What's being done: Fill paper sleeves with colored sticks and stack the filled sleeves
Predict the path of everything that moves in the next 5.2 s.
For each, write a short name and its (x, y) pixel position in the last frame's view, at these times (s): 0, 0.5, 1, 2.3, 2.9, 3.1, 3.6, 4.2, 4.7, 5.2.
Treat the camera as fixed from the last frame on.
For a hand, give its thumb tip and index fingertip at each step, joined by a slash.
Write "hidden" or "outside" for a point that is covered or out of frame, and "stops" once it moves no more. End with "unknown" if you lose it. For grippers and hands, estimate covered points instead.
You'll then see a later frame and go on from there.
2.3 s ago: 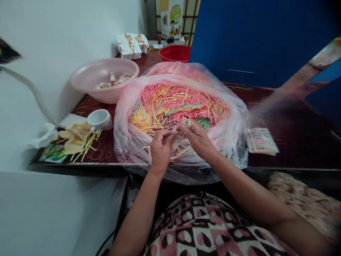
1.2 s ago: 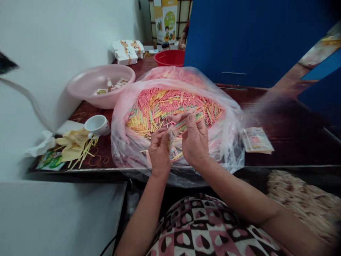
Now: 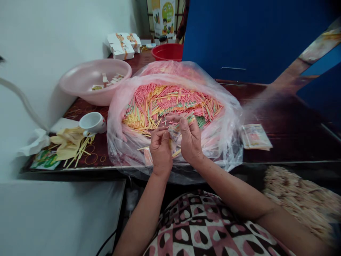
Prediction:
printed paper sleeve: (174, 137) (173, 136) (173, 131) (210, 130) (252, 135) stops
printed paper sleeve: hidden hidden hidden (180, 153) (180, 153) (180, 153) (171, 139) (158, 143) (157, 148) (156, 148)
left hand: (167, 131)/(169, 134) (168, 130)/(169, 133) (166, 125)/(165, 126) (191, 129)/(185, 125) (165, 146)/(165, 146) (163, 143)/(163, 146) (168, 138)/(164, 132) (161, 138)/(162, 136) (160, 143)/(162, 145) (160, 143)/(162, 146)
right hand: (182, 118)/(170, 121) (172, 124)/(168, 121) (174, 125)/(175, 130) (228, 121)/(220, 130) (260, 123)/(258, 113) (206, 132)/(199, 131) (170, 134)/(174, 139) (162, 133)/(174, 142) (156, 124)/(157, 126) (151, 124)/(147, 122)

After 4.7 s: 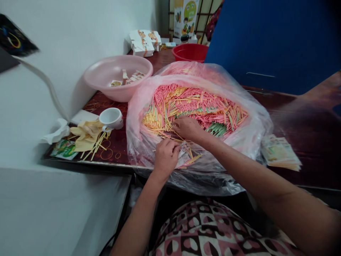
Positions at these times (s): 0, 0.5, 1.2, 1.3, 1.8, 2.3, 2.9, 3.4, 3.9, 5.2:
printed paper sleeve: (182, 154) (181, 154) (183, 154) (183, 154) (181, 152) (187, 150) (195, 146) (197, 144) (194, 138) (200, 134)
bunch of yellow sticks: hidden hidden hidden hidden (182, 123) (195, 128) (217, 121) (208, 125) hidden hidden
left hand: (178, 146)/(180, 148) (178, 147)/(179, 149) (178, 146)/(179, 148) (178, 146)/(180, 149) (175, 141)/(175, 142) (183, 139)/(175, 140) (192, 139)/(184, 141) (194, 138)/(188, 140) (191, 134)/(186, 137) (201, 133)/(194, 137)
right hand: (174, 126)/(174, 128) (169, 125)/(164, 122) (162, 127)/(163, 128) (163, 128)/(163, 128) (180, 123)/(181, 126) (195, 126)/(192, 128) (216, 118)/(205, 121) (204, 124)/(194, 128) (210, 116)/(194, 119) (200, 133)/(197, 129)

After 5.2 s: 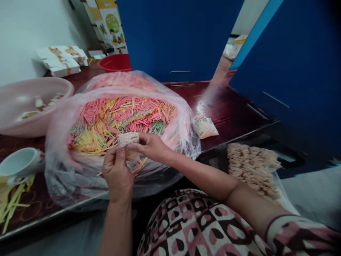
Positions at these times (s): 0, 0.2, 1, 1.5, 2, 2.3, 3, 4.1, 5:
printed paper sleeve: (129, 145) (156, 133) (205, 129) stops
printed paper sleeve: hidden (131, 166) (131, 166) (124, 153) (125, 165) (123, 166) (129, 169) stops
left hand: (122, 146)/(123, 150) (124, 150)/(126, 152) (126, 160)/(127, 164) (123, 158)/(118, 152) (117, 163)/(119, 158) (114, 163)/(117, 164) (112, 166)/(115, 166) (111, 172)/(115, 175) (111, 171)/(115, 174)
right hand: (123, 145)/(125, 142) (155, 131)/(157, 136) (170, 134)/(166, 132) (123, 154)/(131, 157) (116, 158)/(131, 160) (108, 153)/(123, 157) unknown

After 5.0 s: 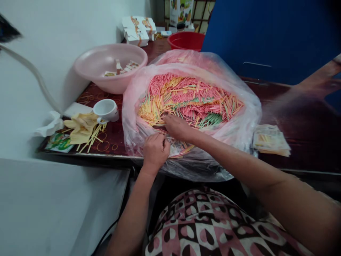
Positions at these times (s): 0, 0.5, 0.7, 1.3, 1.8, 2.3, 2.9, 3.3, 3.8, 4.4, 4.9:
printed paper sleeve: (176, 147) (177, 143) (177, 144) (176, 140) (185, 135) (179, 136) (182, 134) (188, 133) stops
bunch of yellow sticks: hidden (174, 117) (176, 120) (194, 103) (197, 106) (202, 120) (220, 110) (224, 104) (217, 114) (216, 114) (196, 124)
left hand: (164, 140)/(166, 144) (174, 132)/(174, 135) (178, 131)/(178, 135) (176, 126)/(169, 127) (189, 126)/(182, 127) (179, 126)/(173, 127) (182, 127)/(175, 128) (190, 127)/(182, 127) (190, 126)/(182, 127) (193, 127)/(185, 128) (190, 126)/(183, 128)
right hand: (166, 123)/(164, 124) (172, 123)/(172, 125) (173, 124)/(175, 128) (187, 106)/(188, 114) (189, 107)/(187, 112) (189, 121)/(192, 127) (217, 96)/(198, 114) (232, 84)/(192, 97) (216, 99)/(187, 109) (215, 100)/(189, 106) (195, 113)/(179, 107)

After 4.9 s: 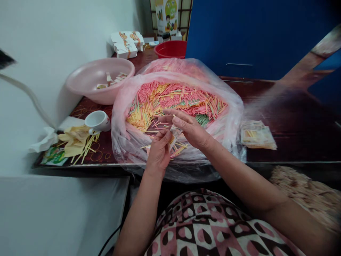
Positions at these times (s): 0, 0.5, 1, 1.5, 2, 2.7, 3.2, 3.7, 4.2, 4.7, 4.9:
printed paper sleeve: (174, 136) (175, 132) (178, 127) (254, 127) (258, 134) stops
few loose yellow and pink sticks: hidden hidden hidden (182, 149) (182, 149) (177, 152) (180, 128) hidden hidden hidden hidden
left hand: (173, 130)/(168, 132) (177, 128)/(170, 125) (183, 130)/(176, 130) (169, 140)/(168, 138) (166, 143)/(166, 145) (165, 143)/(166, 145) stops
right hand: (171, 119)/(160, 114) (175, 122)/(172, 113) (177, 127)/(176, 131) (253, 119)/(247, 118) (223, 126)/(217, 122) (180, 150)/(181, 150) (179, 127)/(175, 122) (173, 155)/(173, 157) (172, 162)/(170, 161) (174, 159)/(173, 160) (175, 159)/(175, 160)

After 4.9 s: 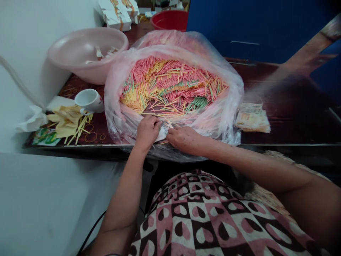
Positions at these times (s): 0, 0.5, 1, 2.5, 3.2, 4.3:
printed paper sleeve: (163, 132) (165, 130) (167, 129) (171, 126) stops
left hand: (159, 123)/(160, 125) (159, 123)/(161, 125) (160, 122)/(162, 124) (166, 124)/(167, 127) (165, 127)/(167, 132) (165, 127)/(168, 132)
right hand: (171, 140)/(170, 141) (174, 140)/(176, 141) (173, 102)/(176, 105) (177, 128)/(179, 130) (165, 116)/(164, 119) (173, 119)/(169, 124)

